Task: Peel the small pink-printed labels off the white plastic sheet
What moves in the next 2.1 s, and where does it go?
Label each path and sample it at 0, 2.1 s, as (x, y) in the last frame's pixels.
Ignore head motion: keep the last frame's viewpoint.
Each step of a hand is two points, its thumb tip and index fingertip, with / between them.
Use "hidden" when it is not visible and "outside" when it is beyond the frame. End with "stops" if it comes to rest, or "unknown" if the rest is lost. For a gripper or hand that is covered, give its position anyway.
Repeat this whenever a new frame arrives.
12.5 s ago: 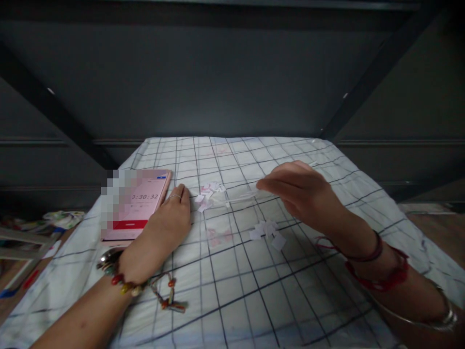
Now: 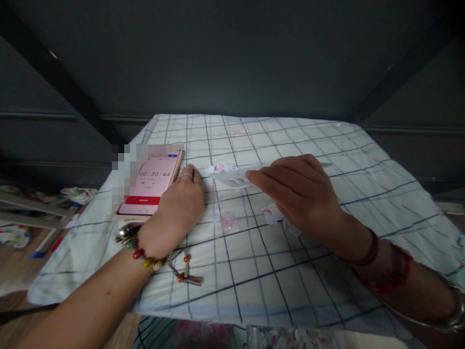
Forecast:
translucent white plastic tweezers: (243, 177) (287, 168)
right hand: (266, 180)/(241, 184) (321, 154)/(282, 168)

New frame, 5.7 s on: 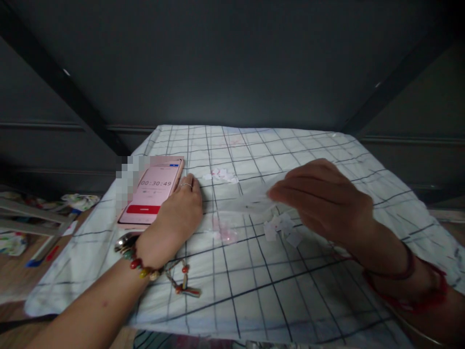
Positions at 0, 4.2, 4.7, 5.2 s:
translucent white plastic tweezers: (258, 200) (303, 197) (307, 196) (279, 191)
right hand: (281, 189)/(249, 206) (343, 174)/(316, 194) (331, 184)/(311, 201) (316, 175)/(299, 190)

